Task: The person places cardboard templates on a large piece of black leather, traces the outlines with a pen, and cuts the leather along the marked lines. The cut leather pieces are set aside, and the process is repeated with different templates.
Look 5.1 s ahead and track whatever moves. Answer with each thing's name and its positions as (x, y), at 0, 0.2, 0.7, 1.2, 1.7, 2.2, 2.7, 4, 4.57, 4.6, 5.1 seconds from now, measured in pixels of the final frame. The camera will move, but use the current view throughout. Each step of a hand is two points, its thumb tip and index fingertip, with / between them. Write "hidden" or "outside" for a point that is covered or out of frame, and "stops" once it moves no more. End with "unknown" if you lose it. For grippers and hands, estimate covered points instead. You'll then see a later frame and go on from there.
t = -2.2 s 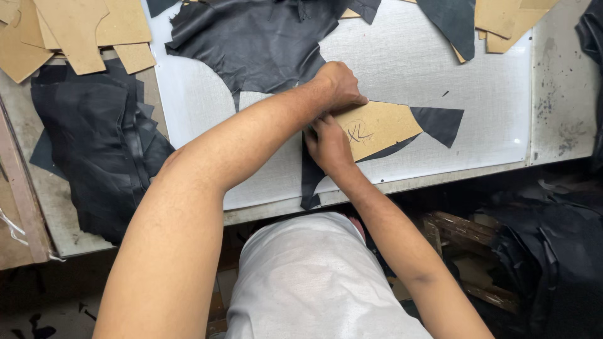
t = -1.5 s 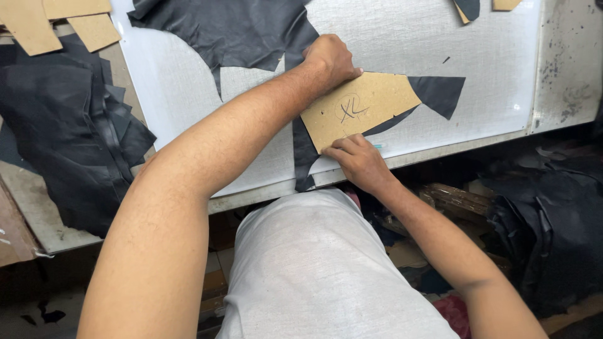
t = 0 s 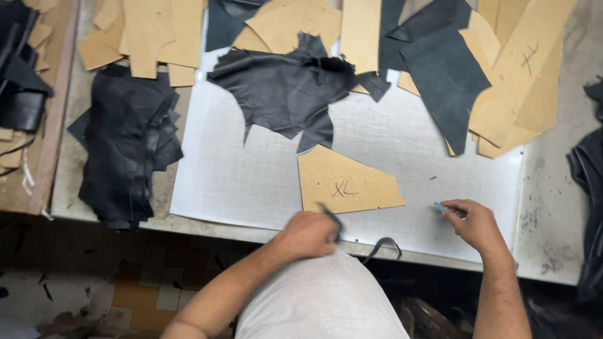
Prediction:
tapered cardboard template marked XL: (345, 183) (342, 183) (245, 119) (163, 29) stops
teal craft knife: (441, 207) (452, 164) (463, 183) stops
ragged black leather piece: (285, 89) (285, 89) (285, 89) (285, 89) (285, 89) (285, 89) (285, 89) (255, 140) (337, 138) (338, 141) (341, 143)
tapered black leather panel: hidden hidden (344, 185) (368, 187) (369, 187) (385, 201) (378, 190) hidden hidden hidden hidden
tapered black leather panel: (229, 19) (229, 19) (229, 19) (240, 3) (354, 111) (375, 174) (381, 175) (135, 126) stops
thin black leather offcut: (337, 226) (385, 249) (385, 249) (385, 249) (385, 249) (385, 249) (385, 249) (385, 249) (385, 249) (385, 249) hidden
left hand: (326, 247)/(325, 241) (371, 218)/(368, 185) (240, 125)/(212, 97) (245, 31)/(237, 23) (359, 108)/(359, 108) (346, 188)/(334, 173) (355, 180)/(346, 176) (219, 103)/(226, 88) (271, 133)/(277, 129) (268, 139)/(275, 135) (332, 188)/(319, 181)
right hand: (445, 214)/(445, 205) (448, 172)/(454, 163) (418, 189)/(419, 184) (410, 190)/(420, 189) (435, 201)/(443, 193) (427, 202)/(439, 195) (417, 208)/(423, 197) (322, 129)/(317, 128) (400, 170)/(403, 164) (395, 175)/(400, 170) (389, 183)/(400, 174)

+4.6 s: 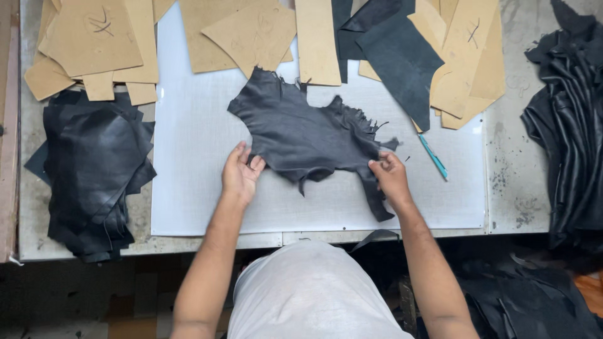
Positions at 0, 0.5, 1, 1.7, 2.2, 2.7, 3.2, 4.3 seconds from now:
ragged black leather piece: (309, 135) (312, 137) (315, 147) (326, 161) (320, 158) (317, 158) (320, 161) (326, 154)
left hand: (241, 144)/(247, 139) (311, 182)/(299, 178) (309, 195)/(295, 183) (319, 176)/(303, 135) (368, 232)/(373, 181) (374, 207)/(373, 164) (265, 173)/(253, 176) (277, 174)/(280, 163)
right hand: (369, 160)/(373, 154) (366, 168)/(374, 158) (369, 186)/(379, 174) (388, 166)/(396, 169) (393, 171)/(396, 172) (389, 173)/(395, 171) (380, 168)/(384, 157) (274, 200)/(283, 159)

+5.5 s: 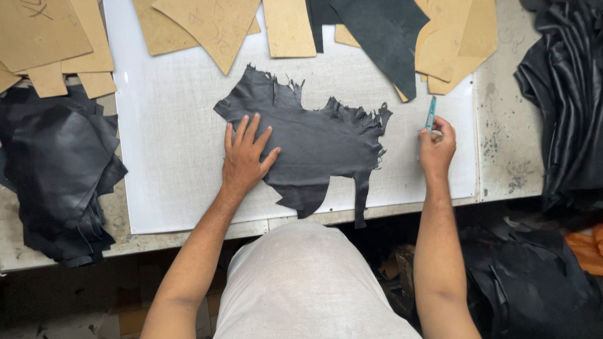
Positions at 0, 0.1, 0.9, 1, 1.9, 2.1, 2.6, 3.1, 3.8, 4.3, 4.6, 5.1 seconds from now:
tapered cardboard template marked XL: (40, 26) (40, 26) (40, 26) (40, 26) (40, 26) (40, 26) (20, 6) outside outside outside outside outside
teal craft knife: (431, 117) (428, 129) (419, 86) (452, 61) (408, 89) (408, 89) (406, 85) stops
dark gray leather panel with curved template: (386, 36) (386, 36) outside outside outside stops
stack of cardboard templates: (75, 62) (75, 62) (75, 62) (75, 62) (75, 62) (75, 62) (75, 62) (75, 62) outside outside outside outside
left hand: (281, 152)/(268, 125) (277, 150)/(269, 131) (314, 97)/(302, 70) (314, 97)/(302, 71) (297, 36)/(293, 11) (284, 30)/outside (99, 57)/(18, 12) outside outside outside (91, 75)/(18, 6) outside
right hand: (424, 130)/(432, 117) (423, 130)/(432, 119) (413, 68)/(413, 73) (443, 42)/(440, 51) (394, 85)/(392, 80) (393, 85)/(390, 80) (393, 83)/(391, 78) (393, 81)/(390, 82) stops

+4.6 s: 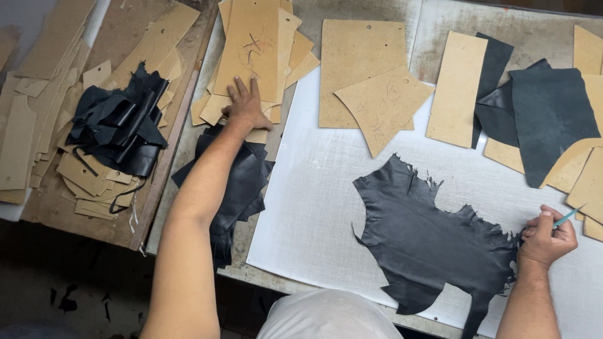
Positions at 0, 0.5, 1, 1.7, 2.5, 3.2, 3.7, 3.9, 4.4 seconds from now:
tapered cardboard template marked XL: (250, 49) (233, 29) (256, 50) (244, 40) (284, 90) hidden hidden hidden hidden
teal craft knife: (563, 219) (563, 220) (563, 220) (563, 219) (543, 324) (519, 301) (515, 297) (521, 295) (518, 300)
rectangular cardboard template marked XXL: hidden hidden hidden (281, 65) (365, 144) (434, 244) (428, 238) stops
stack of cardboard templates: (264, 71) (240, 34) (264, 65) (259, 48) (348, 143) (348, 143) hidden hidden hidden
left hand: (272, 131)/(252, 78) (213, 64)/(216, 41) (278, 126)/(260, 80) (248, 105)/(252, 82) (324, 171)/(327, 160) (371, 245)/(371, 224) (371, 238)/(370, 226) stops
right hand: (546, 212)/(539, 209) (545, 213)/(539, 213) (546, 212)/(540, 212) (546, 210)/(539, 208) (533, 308)/(544, 291) (490, 291)/(507, 280) (492, 287)/(505, 271) (495, 287)/(499, 281) (493, 287)/(502, 274)

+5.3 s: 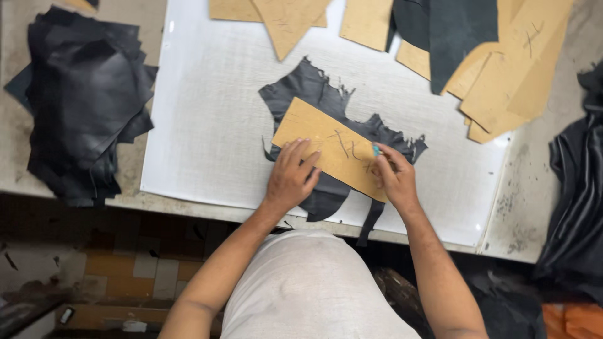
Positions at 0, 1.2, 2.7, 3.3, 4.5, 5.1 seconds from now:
teal craft knife: (377, 151) hidden hidden (276, 140) (371, 225) (434, 232)
ragged black leather piece: (334, 141) (334, 141) (334, 141) (334, 141) (345, 116) (387, 235)
rectangular cardboard template marked XXL: (334, 149) (333, 154) (334, 151) (343, 154) stops
left hand: (317, 170)/(316, 154) (331, 176)/(316, 149) (358, 177)/(373, 155) (294, 127)/(326, 121) (305, 97)/(307, 91) (323, 155)/(327, 112)
right hand: (378, 157)/(376, 145) (311, 104)/(306, 98) (400, 226)/(395, 223) (281, 151)/(275, 141) (359, 219)/(365, 207) (423, 225)/(430, 218)

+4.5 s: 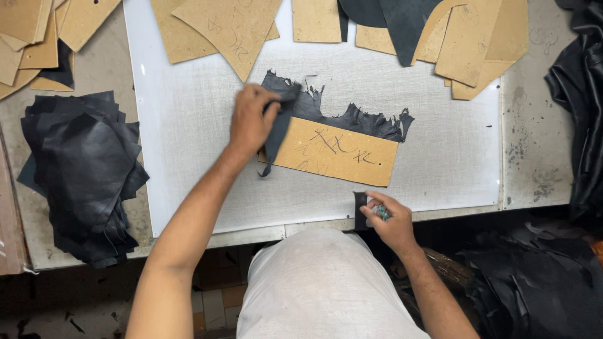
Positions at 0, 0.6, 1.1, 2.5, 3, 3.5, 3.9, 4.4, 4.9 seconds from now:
teal craft knife: (381, 211) (448, 201) (425, 190) (516, 135) stops
ragged black leather piece: (320, 115) (398, 218) hidden hidden hidden hidden hidden hidden hidden
rectangular cardboard template marked XXL: (332, 153) (333, 154) (283, 35) hidden hidden hidden hidden hidden hidden
large black leather hide: hidden hidden hidden hidden (601, 329) (600, 331) (371, 248) (344, 140) (287, 154)
left hand: (276, 109)/(276, 103) (310, 158)/(301, 117) (213, 72)/(197, 59) unknown
right hand: (363, 210)/(366, 196) (432, 198)/(437, 189) (406, 186)/(414, 182) (376, 183)/(403, 158) (545, 334)/(569, 337) (592, 331)/(593, 332) (439, 247)/(439, 237) (420, 190)/(419, 183) (353, 211)/(386, 184)

